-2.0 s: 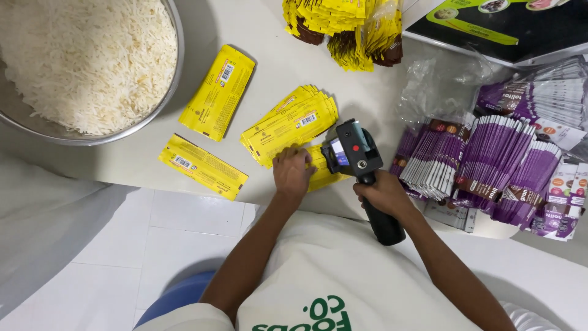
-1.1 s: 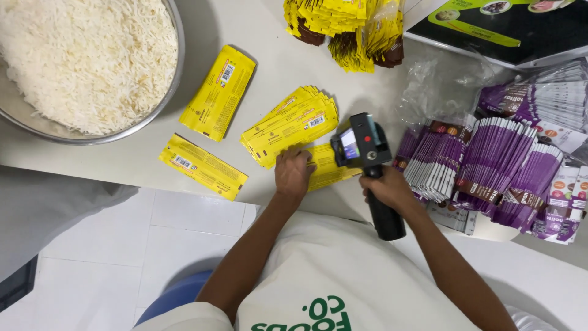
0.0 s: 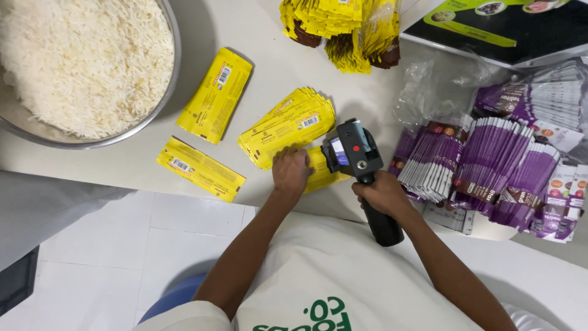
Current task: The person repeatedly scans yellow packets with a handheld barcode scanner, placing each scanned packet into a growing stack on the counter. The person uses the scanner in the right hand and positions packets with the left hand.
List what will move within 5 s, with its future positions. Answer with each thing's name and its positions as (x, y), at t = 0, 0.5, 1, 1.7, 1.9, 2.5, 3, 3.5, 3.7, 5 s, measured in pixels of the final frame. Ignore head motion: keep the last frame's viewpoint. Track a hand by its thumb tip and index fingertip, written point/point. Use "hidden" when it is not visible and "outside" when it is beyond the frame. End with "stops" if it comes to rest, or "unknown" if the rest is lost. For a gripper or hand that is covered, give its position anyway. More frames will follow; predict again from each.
black handheld barcode scanner: (362, 165) (404, 156) (360, 163) (380, 163) (359, 164) (417, 157) (368, 163) (404, 151) (417, 153) (395, 163)
yellow packet: (321, 168) (330, 161) (287, 136) hidden hidden hidden hidden hidden hidden hidden
yellow packet: hidden hidden hidden hidden hidden hidden hidden (335, 163) (335, 163) (302, 129)
left hand: (312, 172)/(306, 167) (302, 156)/(300, 154) (311, 164)/(307, 161) (302, 152)/(297, 147) (314, 167)/(308, 160) (309, 165)/(305, 163) (313, 165)/(310, 156) (313, 166)/(309, 160) (313, 166)/(308, 160) (279, 136)/(271, 124)
right hand: (353, 190)/(358, 195) (386, 179)/(388, 185) (348, 186)/(352, 189) (366, 188)/(370, 192) (347, 188)/(354, 193) (395, 178)/(402, 182) (354, 188)/(358, 191) (387, 175)/(392, 177) (397, 176)/(401, 180) (380, 189)/(384, 196)

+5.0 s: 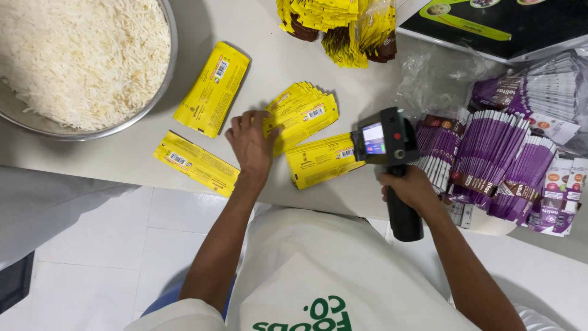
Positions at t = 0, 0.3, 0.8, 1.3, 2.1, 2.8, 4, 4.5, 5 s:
black handheld barcode scanner: (392, 154) (355, 158) (390, 148) (384, 147) (394, 147) (387, 148) (397, 148) (362, 160) (374, 155)
yellow packet: (300, 122) (288, 127) hidden hidden hidden hidden hidden hidden hidden
yellow packet: (323, 161) (323, 161) (300, 122) (292, 128) hidden hidden hidden hidden hidden
yellow packet: hidden hidden hidden hidden hidden (330, 158) (331, 158) (292, 134) hidden
left hand: (276, 129)/(268, 117) (309, 167)/(303, 160) (287, 139)/(277, 122) (310, 156)/(308, 154) (306, 159)/(305, 151) (315, 163)/(310, 147) (309, 159)/(306, 158) (313, 167)/(308, 161) (307, 148)/(304, 138)
right hand: (378, 181)/(382, 187) (347, 184)/(351, 186) (374, 176)/(376, 181) (371, 175)/(375, 179) (380, 174)/(382, 181) (372, 174)/(377, 180) (384, 174)/(387, 179) (354, 187)/(358, 193) (361, 181)/(367, 184)

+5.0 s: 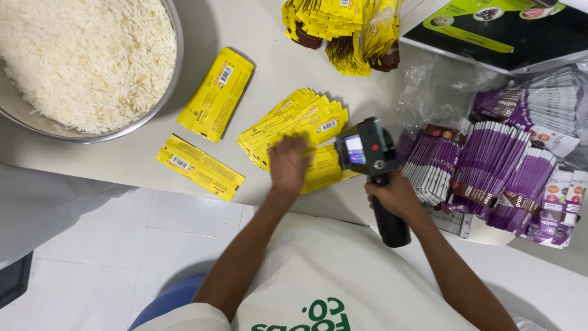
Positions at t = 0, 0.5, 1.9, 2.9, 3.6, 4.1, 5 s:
black handheld barcode scanner: (375, 164) (396, 157) (402, 161) (413, 159) (355, 164) (379, 160) (360, 166)
fanned pile of yellow packets: (293, 124) (293, 124) (293, 124) (295, 107) (287, 104) stops
left hand: (309, 154)/(306, 144) (314, 168)/(310, 162) (294, 142)/(290, 137) (291, 123)/(286, 124) (313, 171)/(306, 163) (297, 154)/(294, 148) (313, 173)/(308, 165)
right hand: (362, 189)/(367, 192) (383, 182)/(386, 186) (387, 189)/(389, 192) (392, 185)/(393, 192) (348, 190)/(351, 191) (365, 187)/(370, 190) (351, 190)/(356, 195)

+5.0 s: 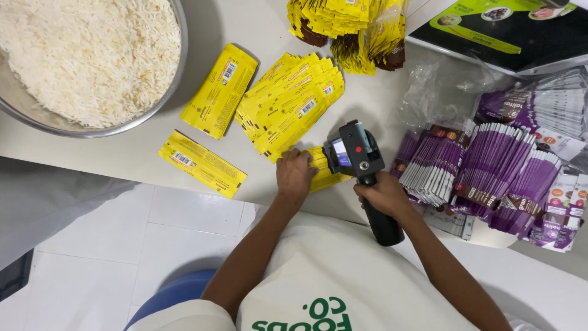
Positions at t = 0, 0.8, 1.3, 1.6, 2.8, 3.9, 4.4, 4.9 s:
black handheld barcode scanner: (363, 165) (401, 155) (407, 157) (417, 159) (360, 163) (404, 157) (409, 158) (358, 167)
yellow packet: (322, 169) (323, 154) (342, 159) (334, 157) hidden hidden hidden hidden
yellow packet: hidden hidden hidden hidden hidden (331, 163) (318, 142) (297, 132)
left hand: (315, 171)/(310, 163) (306, 156)/(302, 153) (420, 303)/(418, 277) (332, 158)/(321, 142) (316, 169)/(312, 159) (312, 164)/(311, 164) (298, 146)/(296, 141) (316, 167)/(312, 160)
right hand: (353, 190)/(358, 195) (381, 184)/(385, 195) (391, 185)/(392, 192) (393, 185)/(395, 193) (353, 188)/(357, 190) (389, 182)/(392, 189) (384, 182)/(392, 193) (350, 191)/(354, 193)

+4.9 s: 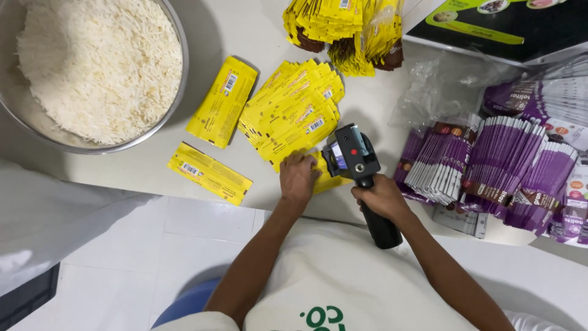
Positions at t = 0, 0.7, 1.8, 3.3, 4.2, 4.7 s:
black handheld barcode scanner: (360, 169) (365, 166) (368, 164) (392, 157) (367, 164) (407, 157)
yellow packet: hidden hidden hidden hidden (330, 172) (325, 150)
left hand: (320, 172)/(315, 165) (324, 172)/(318, 160) (321, 171)/(316, 162) (319, 171)/(314, 165) (320, 171)/(315, 164) (300, 153)/(298, 153)
right hand: (353, 194)/(357, 196) (354, 190)/(359, 193) (361, 188)/(363, 192) (382, 184)/(385, 188) (360, 189)/(362, 191) (392, 183)/(394, 189)

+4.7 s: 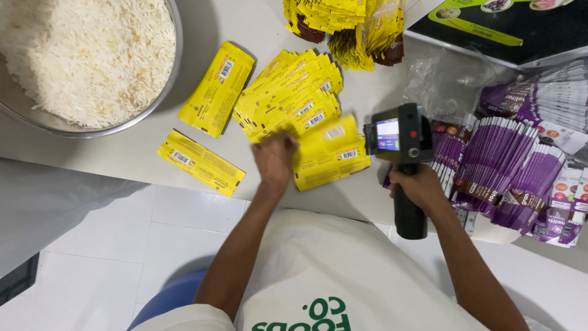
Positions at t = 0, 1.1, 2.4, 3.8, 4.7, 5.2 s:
black handheld barcode scanner: (405, 152) (370, 156) (381, 154) (358, 165) (362, 164) (403, 151)
yellow packet: hidden hidden hidden hidden (321, 167) (310, 128)
left hand: (296, 144)/(294, 144) (314, 159)/(309, 149) (312, 164)/(309, 163) (313, 167)/(309, 165) (314, 168)/(310, 163) (288, 144)/(281, 134)
right hand: (389, 178)/(390, 184) (359, 182)/(361, 185) (371, 179)/(376, 185) (350, 191)/(353, 192) (355, 188)/(358, 191) (387, 180)/(388, 183)

